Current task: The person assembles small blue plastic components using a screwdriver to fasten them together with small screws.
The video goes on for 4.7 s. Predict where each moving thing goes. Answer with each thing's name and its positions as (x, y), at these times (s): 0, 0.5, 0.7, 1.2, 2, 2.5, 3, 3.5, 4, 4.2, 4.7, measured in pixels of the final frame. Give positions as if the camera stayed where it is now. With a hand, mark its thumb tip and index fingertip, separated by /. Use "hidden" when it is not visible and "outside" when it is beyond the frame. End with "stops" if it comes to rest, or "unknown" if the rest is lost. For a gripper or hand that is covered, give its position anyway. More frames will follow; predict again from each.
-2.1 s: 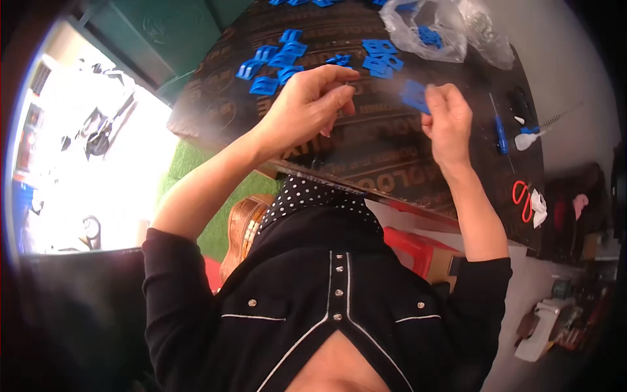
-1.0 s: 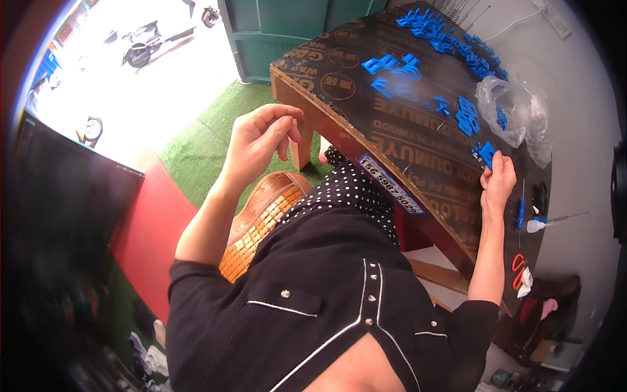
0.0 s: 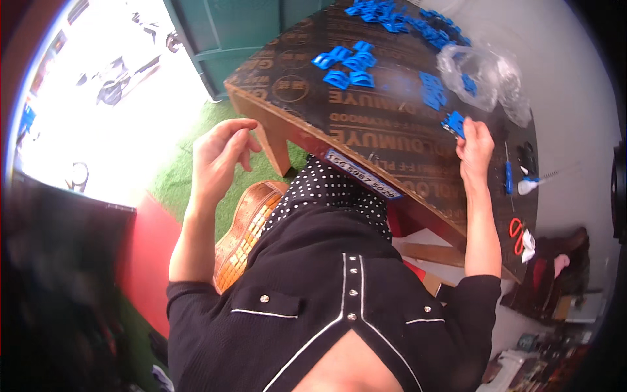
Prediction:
blue square plastic base plate: (457, 123) (455, 125) (448, 128) (443, 131) (435, 137) (446, 135) (441, 129) (444, 135) (441, 136) stops
left hand: (245, 131)/(255, 125) (303, 114)/(314, 110) (371, 113)/(379, 116) (438, 135)/(441, 124) (430, 138)/(434, 132) (443, 134)/(444, 130) (436, 124)/(437, 123) (437, 124)/(442, 127) (435, 136)/(440, 130) stops
right hand: (468, 118)/(464, 129) (465, 119)/(464, 130) (457, 122)/(456, 134) (451, 126)/(449, 136) (444, 133)/(444, 143) (457, 130)/(453, 141) (467, 134)/(459, 129) (453, 135)/(448, 137) (450, 137)/(447, 139) stops

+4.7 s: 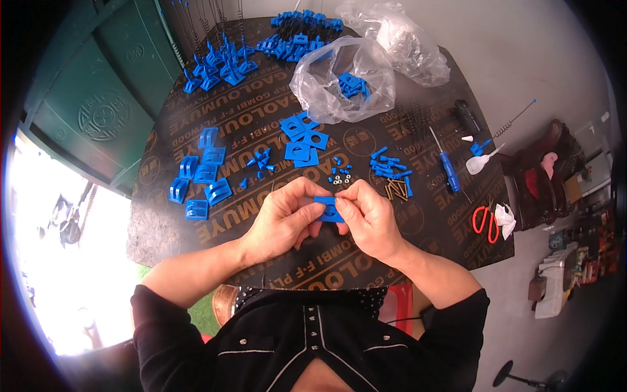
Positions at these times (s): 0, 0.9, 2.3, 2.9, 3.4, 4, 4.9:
left hand: (321, 207)/(327, 199) (321, 208)/(323, 210) (311, 192)/(312, 196) (325, 209)/(329, 200) (323, 208)/(327, 197) (323, 211)/(327, 201) (325, 214)/(328, 203)
right hand: (338, 201)/(340, 202) (329, 208)/(338, 209) (344, 196)/(342, 181) (337, 202)/(342, 198) (337, 204)/(342, 200) stops

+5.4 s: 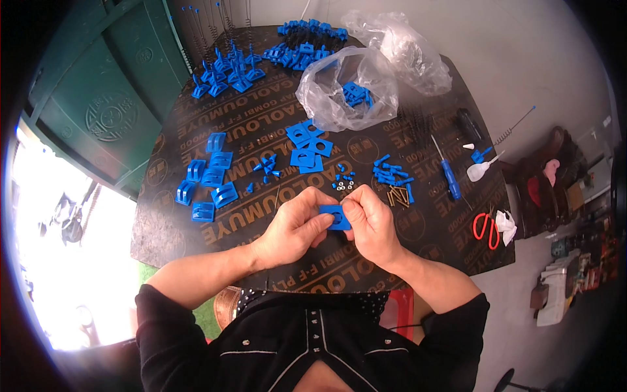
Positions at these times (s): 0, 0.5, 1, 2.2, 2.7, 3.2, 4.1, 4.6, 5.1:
blue square plastic base plate: (334, 217) (332, 207) (334, 205) (330, 198) (331, 200) (328, 200) (340, 209) (343, 211) (352, 231)
left hand: (330, 219)/(333, 210) (326, 208)/(330, 197) (325, 206)/(332, 195) (317, 196)/(332, 184) (320, 198)/(337, 190) (315, 201)/(322, 191) (326, 209)/(334, 196) (330, 214)/(338, 204) (341, 231)/(344, 224)
right hand: (344, 203)/(348, 211) (341, 206)/(343, 201) (344, 203)/(346, 199) (340, 210)/(339, 194) (339, 215)/(339, 192) (343, 202)/(342, 194) (349, 210)/(351, 207) (356, 217)/(358, 213) (362, 229)/(365, 226)

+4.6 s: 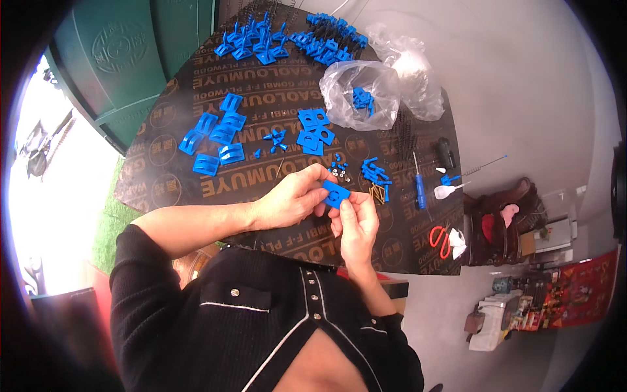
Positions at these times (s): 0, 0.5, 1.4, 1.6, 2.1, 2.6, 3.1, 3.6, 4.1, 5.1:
blue square plastic base plate: (335, 194) (337, 212) (335, 213) (336, 211) (335, 212) (335, 212) (336, 209) (335, 204) (335, 211) (339, 208)
left hand: (325, 193)/(332, 187) (330, 210)/(333, 205) (328, 210)/(329, 209) (329, 210)/(334, 204) (329, 212)/(333, 205) (329, 211)/(333, 206) (330, 200)/(331, 203) (329, 194)/(335, 197) (329, 202)/(333, 203) (333, 197)/(342, 192)
right hand: (345, 201)/(345, 199) (346, 213)/(348, 211) (345, 214)/(346, 212) (347, 211)/(347, 205) (345, 212)/(345, 209) (345, 212)/(346, 210) (344, 213)/(344, 204) (338, 215)/(340, 203) (347, 219)/(348, 205) (339, 221)/(348, 201)

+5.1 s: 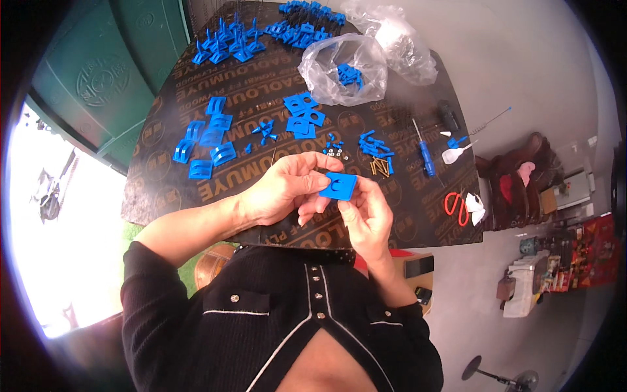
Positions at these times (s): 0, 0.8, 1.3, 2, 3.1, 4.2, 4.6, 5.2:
blue square plastic base plate: (338, 186) (336, 208) (345, 221) (342, 243) (296, 201) (277, 169) (281, 167) (285, 165)
left hand: (327, 176)/(339, 170) (237, 166)/(247, 159) (206, 212)/(228, 206) (221, 249)/(215, 230) (197, 273)/(198, 268) (227, 224)/(236, 213) (258, 212)/(265, 202) (316, 186)/(311, 180)
right hand: (341, 201)/(347, 178) (344, 208)/(347, 191) (358, 213)/(355, 201) (357, 231)/(355, 221) (317, 207)/(313, 187) (293, 170)/(288, 160) (336, 150)/(338, 132) (394, 137)/(394, 132)

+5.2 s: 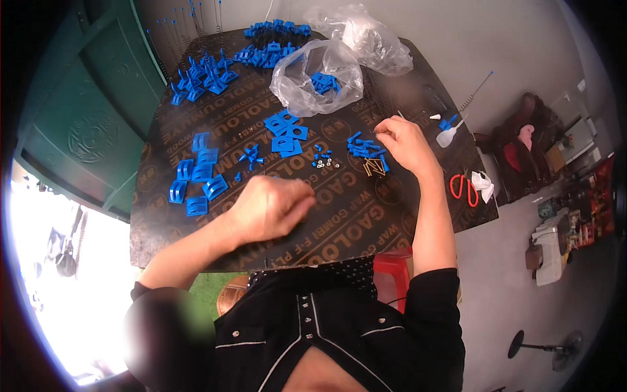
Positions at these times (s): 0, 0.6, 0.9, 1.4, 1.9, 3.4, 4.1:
blue square plastic base plate: (274, 189) (278, 187) (280, 186) (287, 190) stops
left hand: (310, 203)/(304, 199) (287, 206)/(288, 182) (277, 198)/(270, 179) (282, 201)/(279, 182) stops
right hand: (382, 134)/(381, 130) (382, 138)/(383, 135) (382, 140)/(383, 137) (371, 136)/(370, 131) (359, 138)/(355, 135) (383, 153)/(381, 149) (364, 139)/(362, 138)

